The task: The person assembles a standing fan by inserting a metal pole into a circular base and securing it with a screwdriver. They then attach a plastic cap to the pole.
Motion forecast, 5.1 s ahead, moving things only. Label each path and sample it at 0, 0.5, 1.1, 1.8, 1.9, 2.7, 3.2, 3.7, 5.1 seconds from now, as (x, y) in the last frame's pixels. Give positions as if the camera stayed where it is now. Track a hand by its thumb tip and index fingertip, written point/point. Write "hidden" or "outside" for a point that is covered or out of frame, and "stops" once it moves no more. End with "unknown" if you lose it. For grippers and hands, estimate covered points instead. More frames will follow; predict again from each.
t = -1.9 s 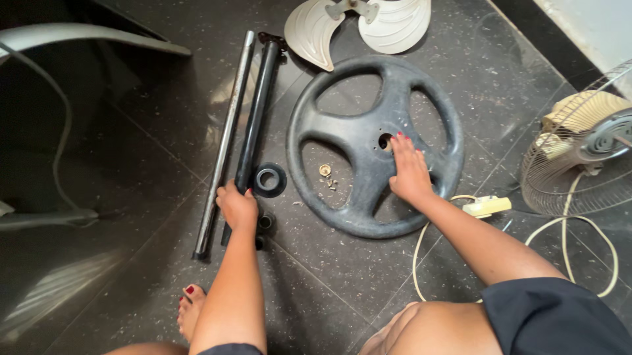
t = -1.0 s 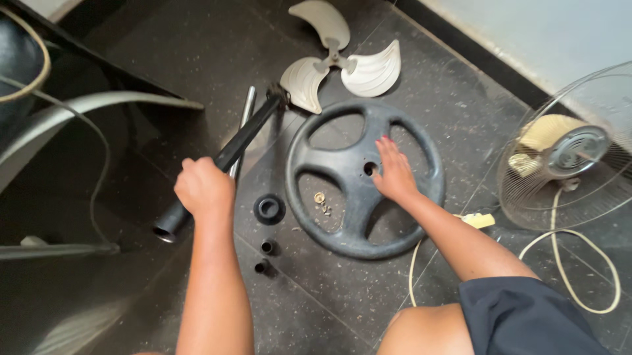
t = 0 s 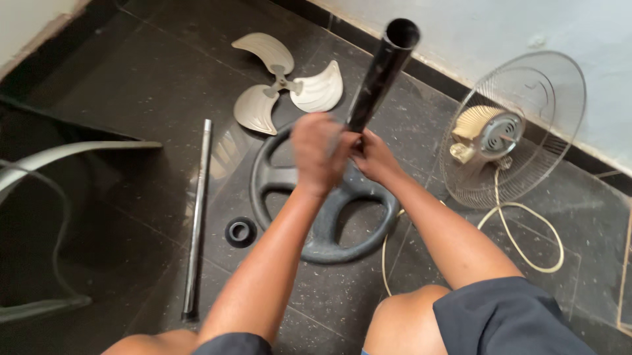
black metal pole: (369, 94) (366, 100) (368, 106) (366, 108) (366, 108) (372, 101) (365, 119) (374, 114) (397, 112)
round black plastic collar cap: (240, 232) (240, 232) (240, 232) (240, 232) (240, 232) (240, 232) (240, 232) (240, 232) (323, 212)
left hand: (351, 138)/(347, 127) (332, 166)/(334, 140) (335, 160)/(336, 140) (333, 162)/(335, 143) (333, 162)/(335, 143) (336, 165)/(334, 147) (348, 160)/(347, 130) (348, 152)/(350, 125) (354, 156)/(356, 129)
right hand: (349, 153)/(347, 133) (346, 149)/(345, 132) (345, 151)/(344, 135) (344, 155)/(343, 141) (343, 155)/(342, 141) (343, 159)/(343, 146) (345, 161)/(342, 142) (353, 222)/(350, 211) (316, 225)/(325, 198)

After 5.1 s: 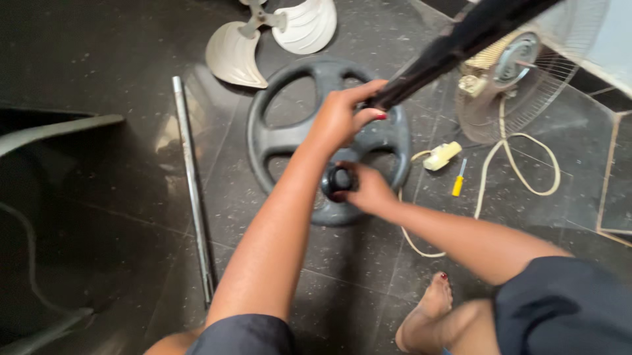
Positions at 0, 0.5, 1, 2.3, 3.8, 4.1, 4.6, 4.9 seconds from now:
black metal pole: (439, 57) (424, 48) (401, 70) (418, 41) (421, 40) (415, 38) (425, 29) (420, 35)
round black plastic collar cap: (340, 181) (511, 138) outside (460, 62) (354, 125) (354, 124) (416, 84) (410, 86)
left hand: (382, 118)/(383, 83) (380, 114)/(381, 81) (385, 109)/(386, 78) (386, 107)/(385, 77) (429, 82)/(415, 47) (428, 76)/(408, 45) (420, 89)/(410, 41) (401, 111)/(362, 19)
right hand: (334, 198)/(339, 165) (464, 167)/(492, 87) (531, 22)/outside (427, 81)/(453, 35) (352, 135)/(355, 102) (346, 133)/(354, 101) (410, 103)/(409, 64) (409, 103)/(417, 63)

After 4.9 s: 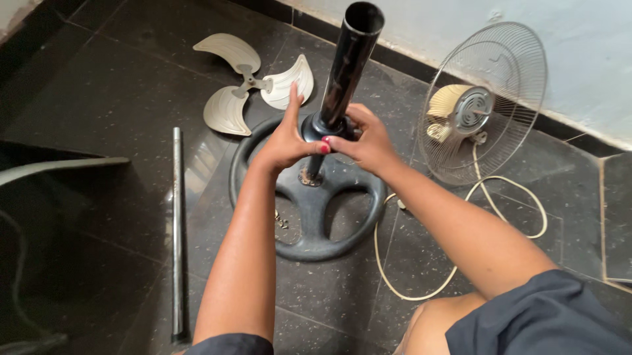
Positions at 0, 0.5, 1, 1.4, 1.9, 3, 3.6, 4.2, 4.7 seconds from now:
black metal pole: (336, 94) (333, 93) (331, 96) (309, 112) (290, 116) (303, 114) (307, 112) stops
round black plastic collar cap: (326, 130) (330, 86) (448, 39) (396, 198) (402, 224) (393, 222) stops
yellow-handled screwdriver: (430, 214) (430, 214) (430, 214) (430, 214) (430, 214) (439, 215) (341, 149) (325, 170) (324, 173)
left hand: (329, 151)/(293, 85) (324, 150)/(318, 123) (324, 150)/(319, 126) (311, 147)/(306, 126) (302, 149)/(301, 130) (308, 143)/(307, 109) stops
right hand: (327, 143)/(331, 113) (334, 105)/(353, 46) (463, 60)/(487, 16) (391, 217)/(399, 192) (392, 244)/(405, 221) (421, 224)/(438, 215) (332, 163)/(330, 163) (310, 182)/(315, 171) (310, 182)/(314, 174)

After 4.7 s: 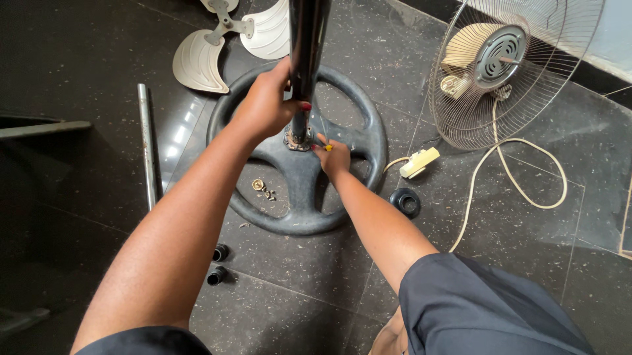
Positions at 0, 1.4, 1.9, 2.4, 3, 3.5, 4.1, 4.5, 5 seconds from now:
black metal pole: (304, 64) (312, 67) (314, 66) (316, 67) (313, 68) (317, 68) (317, 78) stops
yellow-handled screwdriver: (327, 141) (328, 139) (325, 139) (326, 139) (325, 139) (326, 140) (260, 204) (270, 195) (282, 183)
left hand: (308, 107)/(307, 60) (311, 106)/(306, 68) (315, 105)/(304, 75) (317, 106)/(302, 79) (316, 107)/(302, 77) (317, 108)/(305, 78) (318, 110)/(311, 73) (316, 109)/(310, 74) (320, 113)/(312, 72)
right hand: (314, 147)/(319, 137) (323, 145)/(318, 133) (319, 145)/(317, 134) (319, 143)/(318, 132) (318, 145)/(317, 133) (319, 144)/(319, 133) (285, 201)/(278, 198) (282, 201)/(278, 198) (302, 182)/(303, 178)

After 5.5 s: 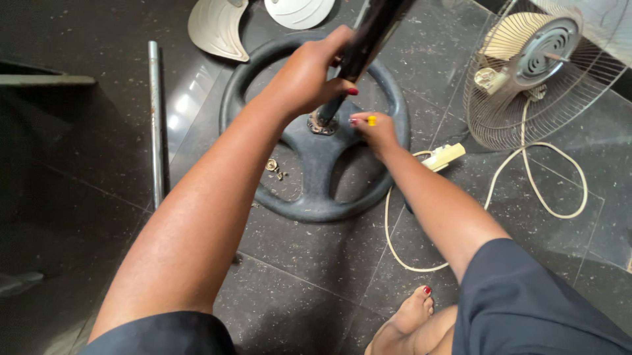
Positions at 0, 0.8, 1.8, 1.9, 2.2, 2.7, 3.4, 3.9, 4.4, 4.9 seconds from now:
yellow-handled screwdriver: (367, 118) (352, 122) (346, 123) (346, 123) (347, 123) (349, 122) (359, 123) (351, 122) (347, 122) (344, 124)
right hand: (356, 121)/(353, 117) (337, 131)/(336, 125) (330, 130)/(337, 128) (330, 130)/(336, 126) (331, 130)/(334, 123) (332, 128)/(334, 123) (343, 128)/(341, 121) (337, 130)/(337, 125) stops

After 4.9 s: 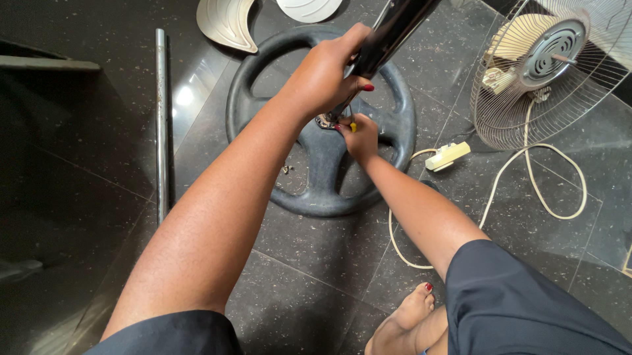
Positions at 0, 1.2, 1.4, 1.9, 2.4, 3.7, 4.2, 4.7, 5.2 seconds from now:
black metal pole: (373, 54) (373, 57) (374, 57) (373, 57) (372, 57) (389, 34) (383, 44) (381, 51) (381, 53)
yellow-handled screwdriver: (353, 121) (354, 125) (355, 125) (354, 125) (352, 123) (383, 108) (374, 114) (368, 115) (367, 115)
right hand: (341, 125)/(343, 122) (343, 126)/(343, 122) (344, 124)/(345, 121) (341, 126)/(347, 126) (342, 125)/(346, 126) (383, 118)/(391, 103) (374, 120)/(375, 114) (369, 121)/(369, 112) (366, 119)/(367, 113)

